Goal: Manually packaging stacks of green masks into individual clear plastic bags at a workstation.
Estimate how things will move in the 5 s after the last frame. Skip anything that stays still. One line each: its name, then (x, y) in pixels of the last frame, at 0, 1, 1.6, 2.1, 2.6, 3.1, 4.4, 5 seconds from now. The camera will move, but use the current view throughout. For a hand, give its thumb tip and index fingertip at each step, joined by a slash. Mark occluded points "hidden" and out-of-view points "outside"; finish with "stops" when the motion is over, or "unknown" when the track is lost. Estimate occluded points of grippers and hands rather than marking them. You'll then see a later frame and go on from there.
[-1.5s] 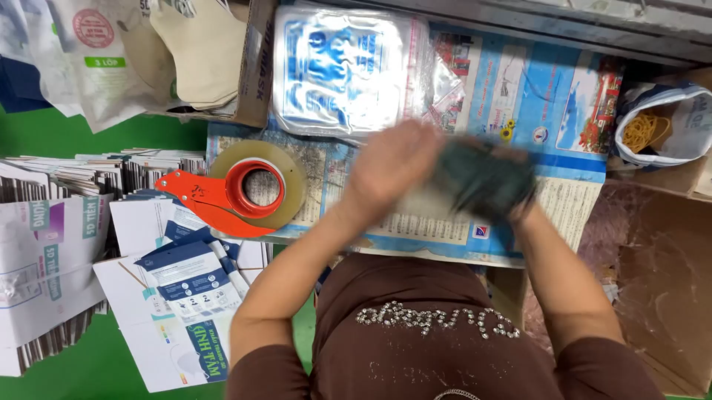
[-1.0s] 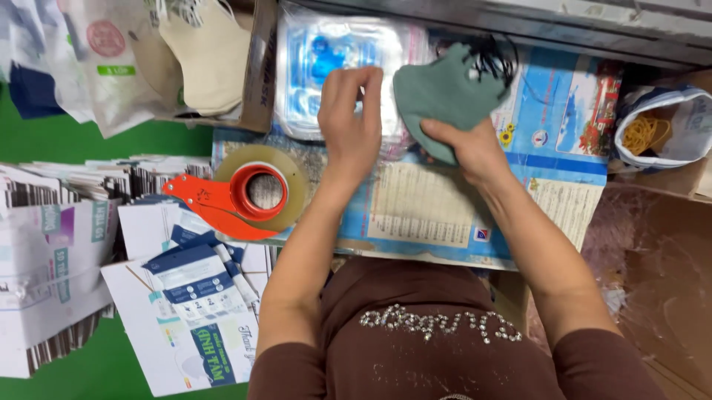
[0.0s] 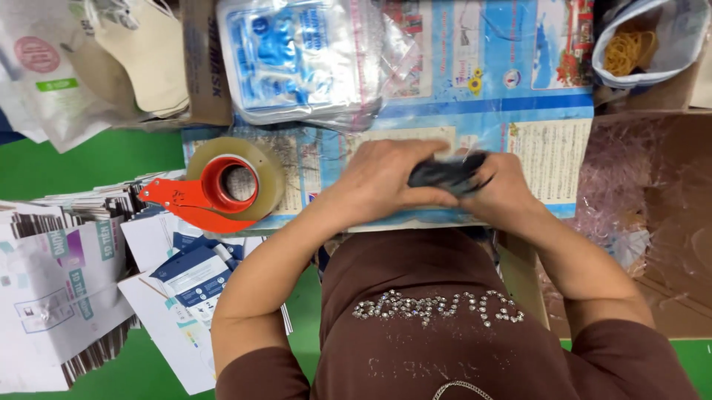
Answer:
stack of green masks: (447, 174) (454, 185) (442, 221) (441, 210) (500, 218) (461, 239) outside hidden
clear plastic bag: (447, 167) (454, 169) (440, 206) (442, 192) (505, 205) (461, 235) outside hidden
thin pink adhesive backing strip: hidden (464, 119) (434, 132) (708, 158) hidden hidden hidden hidden
left hand: (452, 206)/(443, 151) (425, 183)/(404, 181) (432, 208)/(426, 130) (415, 195)/(418, 154) (459, 179)/(473, 159) (392, 208)/(405, 209) (362, 144)/(361, 118) (442, 179)/(426, 105)
right hand: (441, 197)/(452, 174) (490, 156)/(489, 143) (437, 140)/(439, 120) outside (560, 202)/(563, 186) (493, 219)/(491, 207) unknown

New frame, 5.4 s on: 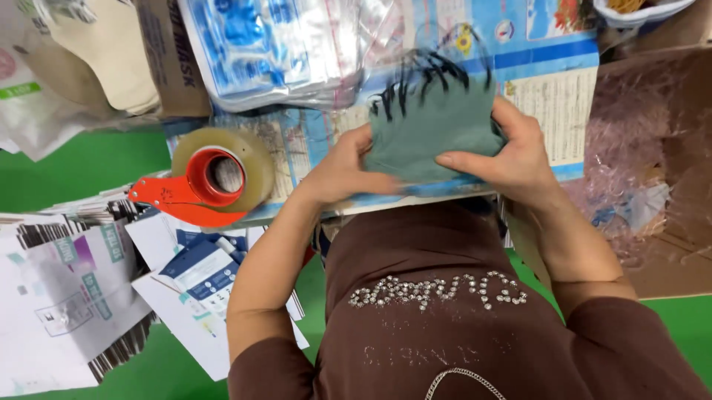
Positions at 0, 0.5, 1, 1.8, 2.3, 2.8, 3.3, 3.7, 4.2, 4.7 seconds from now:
stack of green masks: (434, 131) (415, 140) (441, 189) (380, 32) (421, 136) (417, 176) (415, 165) (440, 194) (435, 202) (432, 188)
clear plastic bag: (273, 44) (273, 44) (273, 44) (233, 33) (349, 151) (417, 164) (417, 148) (433, 177) (430, 186) (429, 174)
left hand: (386, 181)/(406, 139) (416, 176)/(408, 138) (424, 184)/(437, 154) (303, 55)/(301, 46) (380, 158)/(358, 101) (428, 173)/(415, 129) (399, 136)/(401, 131) (414, 164)/(410, 117) (412, 171)/(403, 107) (410, 154)/(425, 124)
right hand: (449, 171)/(458, 119) (440, 154)/(432, 110) (428, 167)/(419, 124) (369, 74)/(372, 42) (409, 167)/(405, 137) (444, 176)/(424, 154) (463, 139)/(487, 81) (478, 121)/(487, 112) (458, 106)/(468, 86) (553, 204)/(557, 188)

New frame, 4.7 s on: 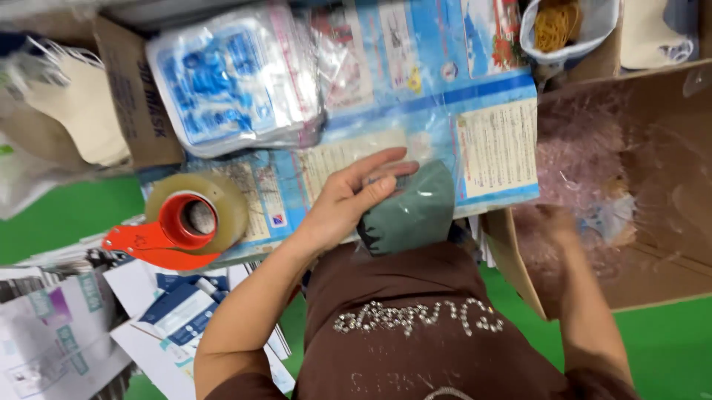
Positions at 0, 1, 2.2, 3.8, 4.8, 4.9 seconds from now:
stack of green masks: (412, 211) (441, 243) outside hidden hidden hidden
clear plastic bag: (407, 198) (436, 239) outside hidden hidden hidden
stack of green masks: hidden hidden outside (396, 173) (421, 203) (425, 211)
left hand: (390, 179)/(403, 149) (368, 218)/(381, 222) (336, 160)/(294, 104) (403, 200)/(389, 143) (394, 200)/(419, 172) (393, 201)/(426, 179)
right hand: (539, 213)/(541, 197) (485, 186)/(481, 192) outside (412, 190)/(414, 141) (420, 179)/(414, 146) (425, 177)/(414, 141)

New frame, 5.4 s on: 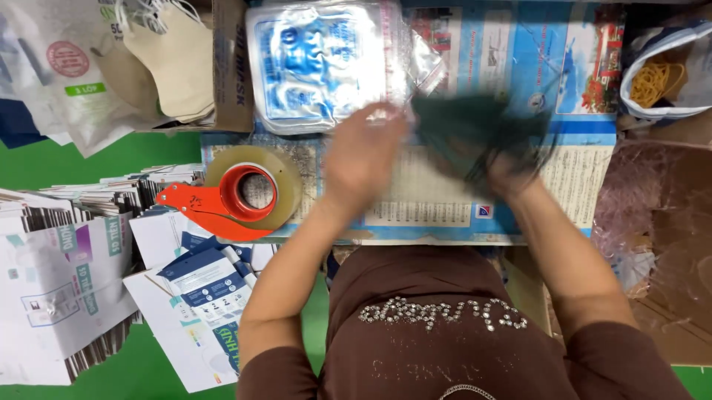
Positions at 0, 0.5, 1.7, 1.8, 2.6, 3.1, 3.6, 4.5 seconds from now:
stack of green masks: (473, 131) (474, 156) (483, 126) (493, 120) (523, 152) (529, 155) (529, 165) (476, 241)
left hand: (407, 136)/(411, 116) (457, 170)/(458, 148) (456, 132)/(476, 125) (463, 134)/(484, 129) (473, 150)/(499, 146) (478, 150)/(508, 145) (481, 158)/(509, 153) (446, 231)/(479, 214)
right hand: (457, 142)/(448, 118) (466, 194)/(465, 162) (636, 256)/(647, 255) (659, 242)/(673, 245) (535, 219)/(581, 175) (545, 216)/(580, 172) (550, 228)/(580, 186) (470, 218)/(463, 181)

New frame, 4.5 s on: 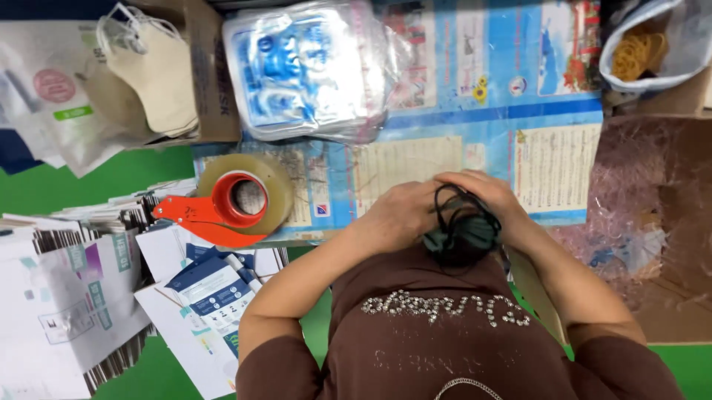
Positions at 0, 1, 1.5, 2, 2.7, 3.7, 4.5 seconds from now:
stack of green masks: (462, 231) (408, 78) (454, 138) (440, 196) (432, 169) (451, 225) (479, 262)
clear plastic bag: (306, 71) (287, 84) (373, 157) (431, 195) (439, 153) (452, 203) (470, 255)
left hand: (432, 223)/(461, 204) (326, 82)/(320, 72) (374, 165)/(361, 138) (433, 201)/(439, 178) (419, 163)/(394, 168) (435, 188)/(445, 151) (453, 214)/(470, 201)
right hand: (455, 208)/(445, 172) (397, 108)/(400, 79) (418, 161)/(423, 134) (423, 206)/(423, 171) (480, 162)/(495, 157) outside/(706, 180) (514, 232)/(512, 211)

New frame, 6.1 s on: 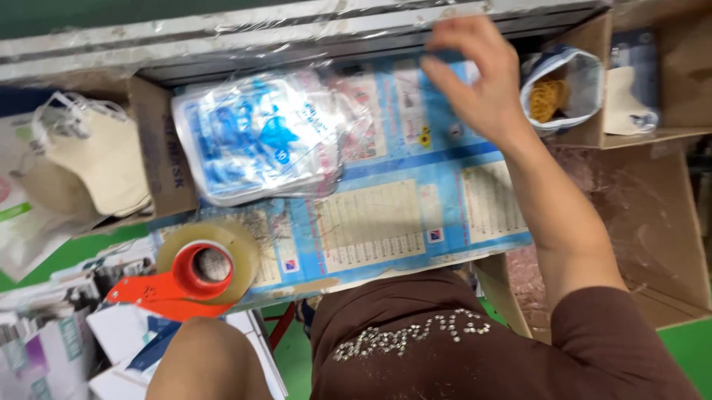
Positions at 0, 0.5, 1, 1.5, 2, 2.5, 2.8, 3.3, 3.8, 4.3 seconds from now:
stack of green masks: hidden hidden hidden (419, 216) (418, 230) (446, 219) (424, 227) (412, 236) (353, 101) (374, 107)

